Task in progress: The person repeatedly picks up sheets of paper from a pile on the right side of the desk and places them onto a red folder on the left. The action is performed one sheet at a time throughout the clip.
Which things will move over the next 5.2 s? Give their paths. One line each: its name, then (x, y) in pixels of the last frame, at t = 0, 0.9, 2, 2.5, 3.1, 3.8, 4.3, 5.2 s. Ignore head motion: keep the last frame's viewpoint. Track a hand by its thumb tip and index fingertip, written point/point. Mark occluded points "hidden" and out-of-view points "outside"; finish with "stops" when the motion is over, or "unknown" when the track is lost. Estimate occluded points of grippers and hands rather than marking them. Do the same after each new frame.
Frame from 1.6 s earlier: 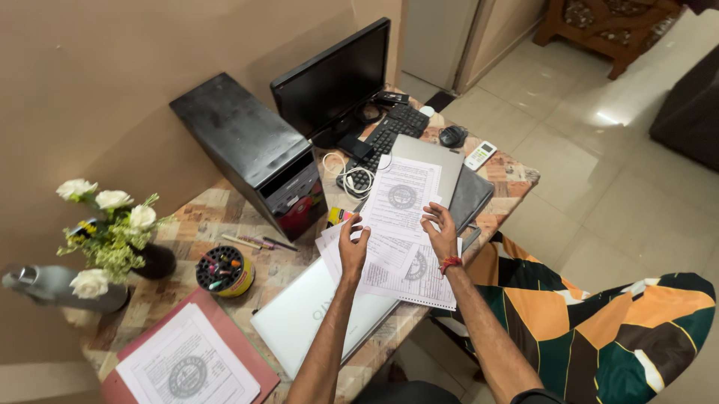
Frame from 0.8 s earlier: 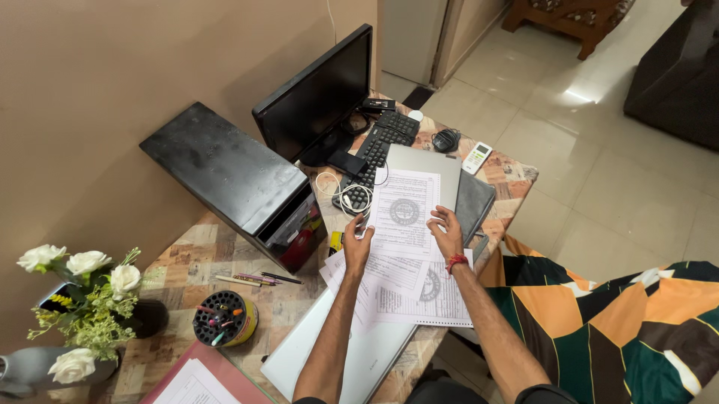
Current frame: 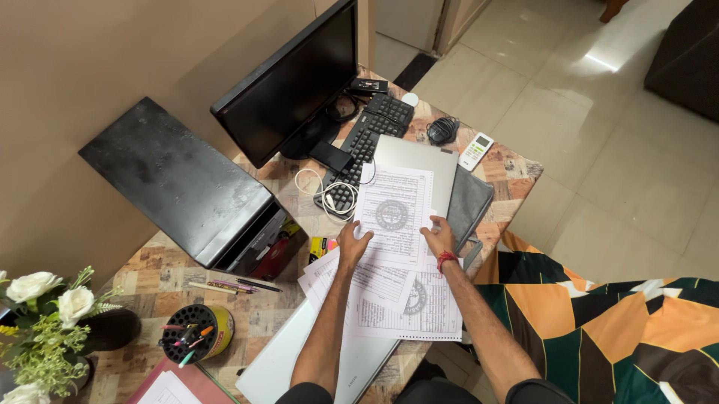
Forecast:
printed paper sheet with round seal: (392, 215) (394, 227) (378, 243) (347, 268) (296, 324) outside outside outside
left hand: (374, 231)/(358, 219) (363, 235)/(353, 223) (344, 254)/(336, 254) (317, 286)/(311, 282) (268, 349)/(263, 348) outside outside outside
right hand: (421, 229)/(432, 217) (425, 231)/(439, 221) (408, 234)/(412, 230) (376, 250)/(378, 244) (324, 297)/(326, 290) (256, 364)/(259, 352) outside/(210, 390) outside

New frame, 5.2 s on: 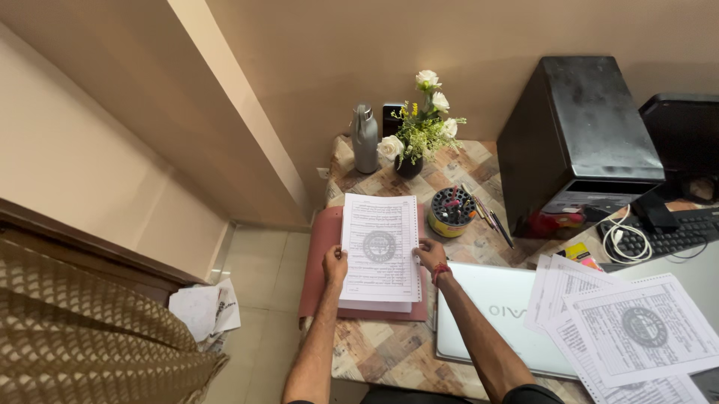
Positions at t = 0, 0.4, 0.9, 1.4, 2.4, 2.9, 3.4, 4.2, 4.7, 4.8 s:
left hand: (346, 247)/(343, 244) (344, 248)/(343, 243) (340, 255)/(338, 252) (346, 255)/(341, 246) (385, 218)/(379, 202) (454, 229)/(452, 211) (530, 255)/(530, 235) (628, 300)/(630, 276) (625, 303)/(627, 283) (625, 304)/(626, 284)
right hand: (412, 248)/(413, 239) (408, 252)/(410, 242) (407, 252)/(412, 247) (402, 256)/(410, 247) (445, 230)/(458, 216) (520, 256)/(538, 246) (603, 296)/(624, 286) (707, 355)/outside (694, 359)/(714, 358) (693, 360)/(714, 360)

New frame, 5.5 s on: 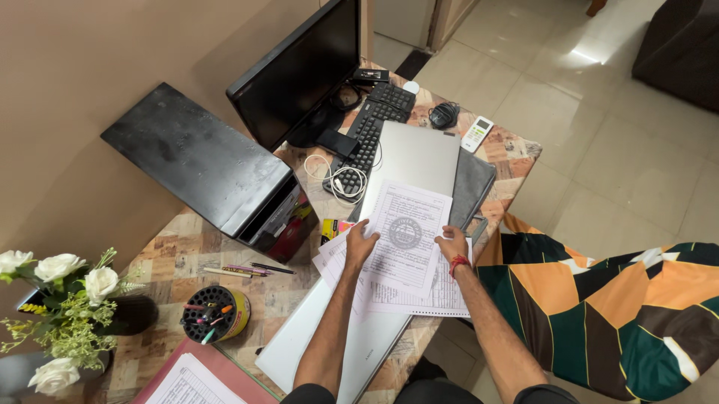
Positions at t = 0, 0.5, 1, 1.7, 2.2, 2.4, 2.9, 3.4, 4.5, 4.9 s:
printed paper sheet with round seal: (404, 233) (408, 232) (406, 236) (403, 241) (414, 247) (416, 246) (407, 246) (388, 241) (319, 289) (284, 328)
left hand: (379, 231)/(367, 216) (382, 233)/(369, 219) (380, 236)/(369, 221) (369, 243)/(361, 233) (383, 250)/(368, 242) (382, 251)/(375, 243) (369, 249)/(366, 244) (347, 254)/(347, 248) (289, 322)/(284, 312) (255, 362)/(250, 351)
right hand: (435, 236)/(444, 226) (437, 240)/(452, 232) (436, 237)/(444, 232) (432, 225)/(435, 224) (438, 242)/(442, 234) (441, 240)/(443, 228) (431, 244)/(435, 241) (414, 232)/(415, 224) (346, 262)/(341, 254) (312, 292)/(308, 281)

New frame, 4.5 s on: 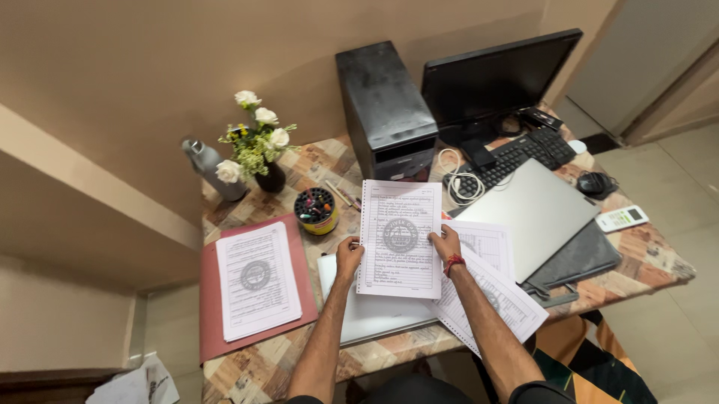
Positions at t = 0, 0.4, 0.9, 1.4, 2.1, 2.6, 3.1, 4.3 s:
printed paper sheet with round seal: (400, 237) (366, 241) (321, 252) (283, 260) (264, 268) stops
left hand: (362, 248)/(363, 240) (326, 254)/(327, 246) (280, 270)/(282, 263) (245, 283)/(245, 277) (226, 290)/(223, 284) (226, 288)/(224, 280) (233, 292)/(223, 281) (240, 234)/(230, 218)
right hand: (429, 235)/(429, 228) (392, 237)/(393, 230) (345, 248)/(348, 236) (304, 254)/(309, 237) (284, 258)/(286, 247) (286, 264)/(290, 250) (279, 268)/(291, 252) (293, 221)/(305, 204)

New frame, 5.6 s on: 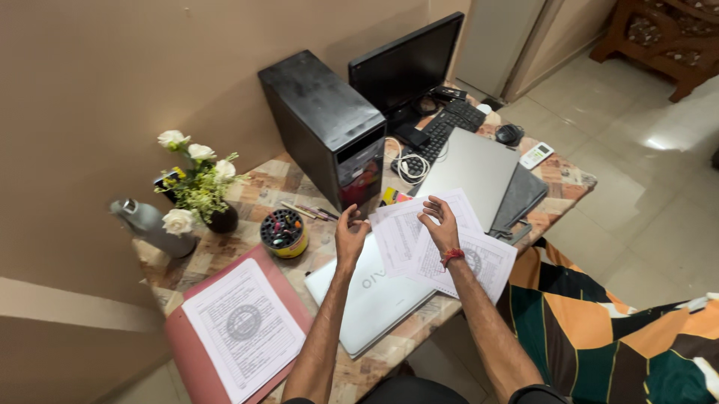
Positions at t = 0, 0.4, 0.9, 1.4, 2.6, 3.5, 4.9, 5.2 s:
printed paper sheet with round seal: (470, 263) (470, 263) (470, 263) (466, 257) (453, 253) (431, 232) (368, 236) (349, 238)
left hand: (366, 223)/(355, 206) (397, 220)/(387, 203) (420, 219)/(412, 203) (438, 240)/(431, 221) (426, 236)/(407, 220) (403, 228)/(393, 219) (344, 256)/(316, 238) (327, 260)/(300, 243)
right hand: (419, 216)/(429, 199) (448, 217)/(457, 203) (469, 224)/(480, 212) (478, 241)/(489, 229) (479, 239)/(484, 241) (461, 222)/(463, 219) (398, 220)/(395, 214) (381, 223)/(378, 216)

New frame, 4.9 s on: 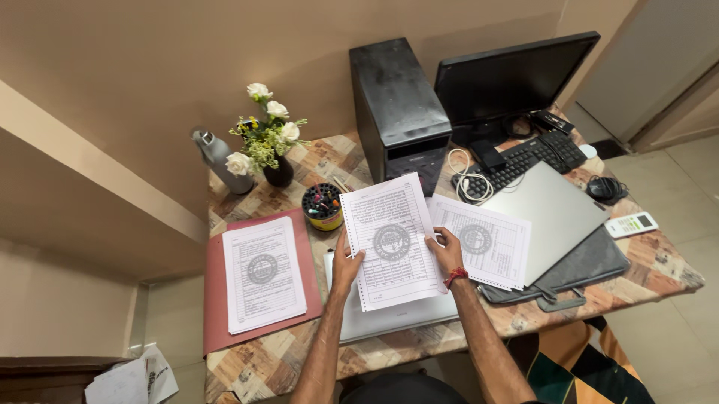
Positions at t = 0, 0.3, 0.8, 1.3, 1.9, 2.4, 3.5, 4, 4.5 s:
printed paper sheet with round seal: (391, 242) (369, 238) (331, 234) (297, 233) (281, 237) (280, 236) (265, 244) (254, 251) (254, 257)
left hand: (362, 252)/(343, 226) (344, 250)/(326, 226) (308, 246)/(290, 222) (277, 245)/(261, 222) (267, 251)/(248, 227) (265, 254)/(246, 232) (246, 265)/(231, 245) (237, 269)/(228, 252) (238, 274)/(230, 258)
right hand: (427, 239)/(428, 232) (407, 236)/(408, 228) (363, 239)/(380, 210) (334, 238)/(348, 207) (318, 239)/(328, 209) (313, 237)/(321, 206) (301, 246)/(305, 221) (296, 253)/(294, 229) (293, 259)/(294, 238)

